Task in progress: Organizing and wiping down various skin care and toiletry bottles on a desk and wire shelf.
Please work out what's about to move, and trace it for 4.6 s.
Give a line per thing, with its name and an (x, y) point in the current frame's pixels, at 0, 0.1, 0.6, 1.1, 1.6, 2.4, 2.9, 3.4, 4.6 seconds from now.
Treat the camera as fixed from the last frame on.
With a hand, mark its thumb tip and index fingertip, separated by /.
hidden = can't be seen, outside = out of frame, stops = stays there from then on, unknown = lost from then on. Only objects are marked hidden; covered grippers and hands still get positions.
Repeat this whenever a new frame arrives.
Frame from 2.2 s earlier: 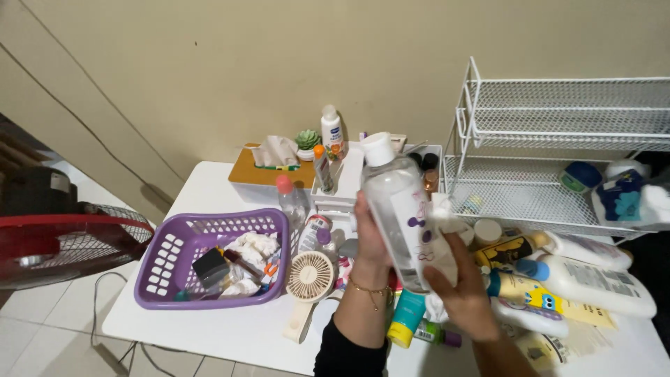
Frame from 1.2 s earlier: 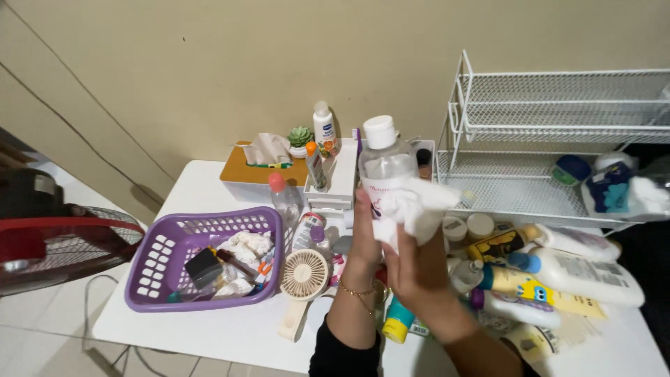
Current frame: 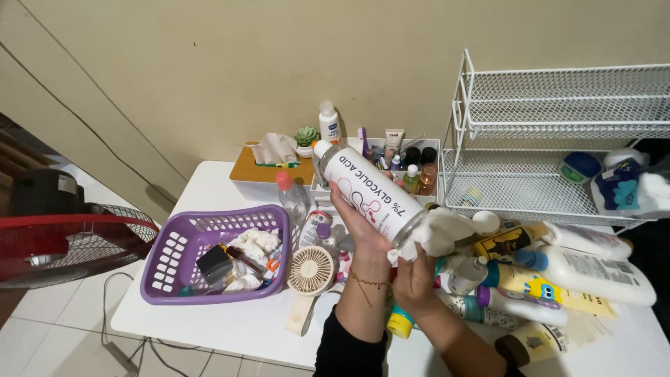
clear glycolic acid bottle with white cap: (368, 195) (368, 194) (363, 201) (337, 198) (345, 191) (470, 206) (478, 213) (458, 187) (435, 196)
white cleaning wipe: (438, 232) (423, 240) (438, 248) (422, 252) (460, 260) (506, 166) (511, 173) (515, 175) (479, 181)
left hand: (330, 182)/(373, 165) (325, 183)/(372, 168) (318, 195)/(371, 177) (294, 195)/(335, 166) (306, 193)/(342, 165) (488, 230)/(457, 181) (477, 260)/(462, 187) (469, 228)/(440, 173) (457, 221)/(436, 170)
right hand: (403, 255)/(407, 237) (402, 255)/(400, 232) (411, 256)/(420, 233) (436, 262)/(420, 248) (479, 253)/(462, 220) (502, 182)/(493, 163) (483, 209)/(505, 167) (475, 197)/(493, 179) (483, 208)/(484, 197)

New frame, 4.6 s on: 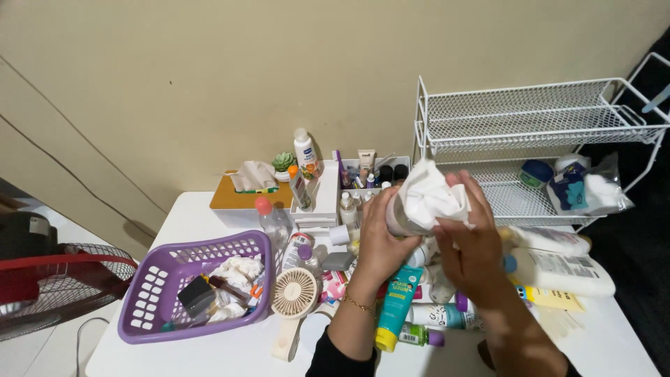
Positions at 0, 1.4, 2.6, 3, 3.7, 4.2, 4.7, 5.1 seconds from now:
clear glycolic acid bottle with white cap: (400, 213) (413, 230) (386, 228) (372, 204) (379, 198) (371, 192) (359, 211) (373, 213)
white cleaning wipe: (432, 196) (443, 155) (403, 161) (398, 217) (360, 207) (358, 226) (384, 184) (378, 157)
left hand: (422, 235)/(397, 188) (397, 217)/(415, 197) (366, 214)/(390, 187) (343, 199)/(355, 181) (372, 210)/(384, 198) (355, 199)/(374, 188) (334, 200)/(367, 186) (347, 203)/(373, 192)
right hand: (439, 220)/(438, 210) (442, 193)/(445, 172) (400, 189)/(404, 165) (389, 255)/(393, 224) (375, 234)/(369, 221) (374, 249)/(363, 236) (381, 230)/(386, 204) (374, 194)/(375, 167)

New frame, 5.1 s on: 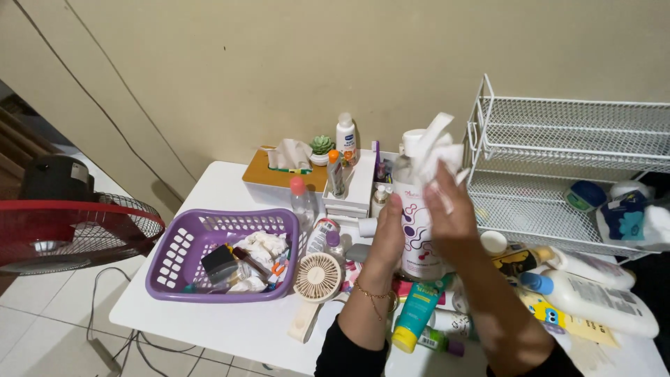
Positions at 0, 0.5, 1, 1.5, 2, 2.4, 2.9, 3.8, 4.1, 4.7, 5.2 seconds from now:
clear glycolic acid bottle with white cap: (417, 209) (424, 199) (423, 238) (387, 183) (379, 185) (434, 219) (413, 214) (430, 210) (435, 212) (429, 204) (427, 209)
white cleaning wipe: (438, 153) (456, 196) (440, 178) (399, 209) (396, 225) (469, 156) (436, 174) (468, 177) (474, 171) (478, 190) (484, 189)
left hand: (393, 196)/(418, 188) (400, 196)/(414, 182) (411, 198)/(424, 177) (357, 193)/(396, 177) (344, 188)/(385, 168) (407, 203)/(437, 195) (390, 192)/(414, 177) (424, 219)/(428, 194) (441, 220)/(434, 198) (440, 213)/(412, 190) (426, 217)/(416, 189)
right hand: (427, 190)/(431, 163) (424, 235)/(430, 212) (429, 211)/(429, 185) (387, 241)/(393, 220) (400, 257)/(405, 222) (462, 189)/(466, 157) (422, 211)/(426, 176) (453, 205)/(464, 176) (459, 199)/(463, 192) (501, 187)/(474, 167) (520, 179)/(474, 156)

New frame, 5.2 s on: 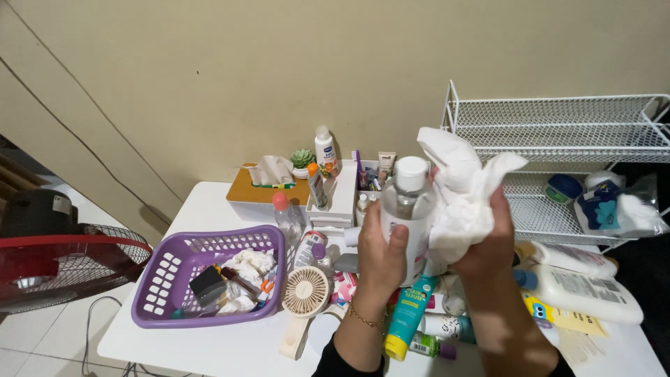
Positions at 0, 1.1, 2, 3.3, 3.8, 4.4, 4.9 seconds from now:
clear glycolic acid bottle with white cap: (406, 218) (429, 208) (410, 199) (407, 193) (390, 201) (383, 182) (420, 159)
white cleaning wipe: (462, 194) (477, 174) (480, 211) (421, 236) (428, 195) (409, 220) (417, 210)
left hand: (404, 226)/(395, 198) (444, 248)/(392, 183) (426, 232)/(372, 179) (397, 204)/(428, 204) (372, 203)/(401, 190) (372, 201)/(407, 193) (395, 216)/(408, 193)
right hand: (496, 182)/(450, 161) (448, 208)/(460, 184) (531, 201)/(483, 166) (408, 253)/(421, 204) (424, 194)/(420, 176) (405, 194)/(424, 164) (412, 181)/(437, 145)

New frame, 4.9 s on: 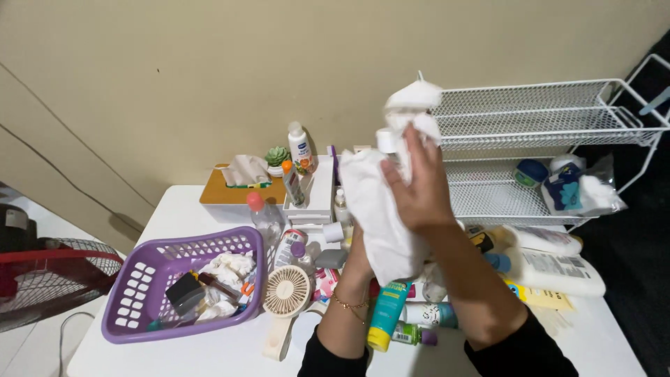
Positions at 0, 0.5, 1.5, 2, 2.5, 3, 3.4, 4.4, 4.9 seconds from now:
clear glycolic acid bottle with white cap: (387, 149) (335, 171) (346, 200) (416, 131) (430, 116) (444, 130) (447, 130) (443, 131) (442, 127)
white cleaning wipe: (385, 199) (370, 232) (422, 225) (587, 50) (584, 105) (589, 93) (523, 101) (570, 107) hidden
left hand: (366, 206)/(379, 183) (321, 199)/(360, 178) (313, 222)/(344, 187) (412, 154)/(416, 132) (426, 135)/(430, 106) (442, 144)/(445, 118) (447, 150)/(449, 117) (443, 152)/(447, 116) (444, 147)/(446, 112)
right hand: (379, 170)/(401, 134) (373, 200)/(378, 174) (452, 181)/(445, 205) (588, 78)/(596, 80) (526, 117)/(525, 108) (565, 114)/(568, 100) (481, 101)/(482, 97) (569, 108)/(575, 95) (430, 118)/(429, 109)

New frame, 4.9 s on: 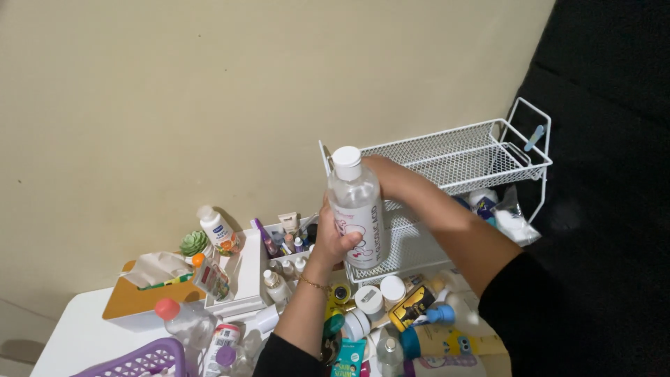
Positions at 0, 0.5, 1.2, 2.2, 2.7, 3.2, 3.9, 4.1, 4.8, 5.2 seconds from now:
white cleaning wipe: hidden hidden hidden (501, 111) (503, 143) (473, 145) (436, 209) (435, 317) (434, 194) (519, 174)
small light blue clip: (534, 137) (534, 137) (534, 137) hidden hidden hidden (407, 200) (411, 308) hidden hidden
left hand: (359, 235)/(358, 190) (364, 234)/(356, 192) (370, 229)/(361, 193) (376, 237)/(369, 198) (366, 234)/(355, 192) (368, 236)/(359, 194) (366, 238)/(352, 189) (367, 237)/(356, 192) (368, 230)/(349, 182) (365, 234)/(356, 190)
right hand: (348, 193)/(346, 182) (492, 159)/(492, 150) (493, 146)/(496, 145) (521, 110)/(522, 103) (495, 124)/(477, 128) (451, 108)/(438, 120) (406, 218)/(406, 211) (418, 314)/(413, 295) (413, 206)/(399, 179) (510, 192)/(496, 166)

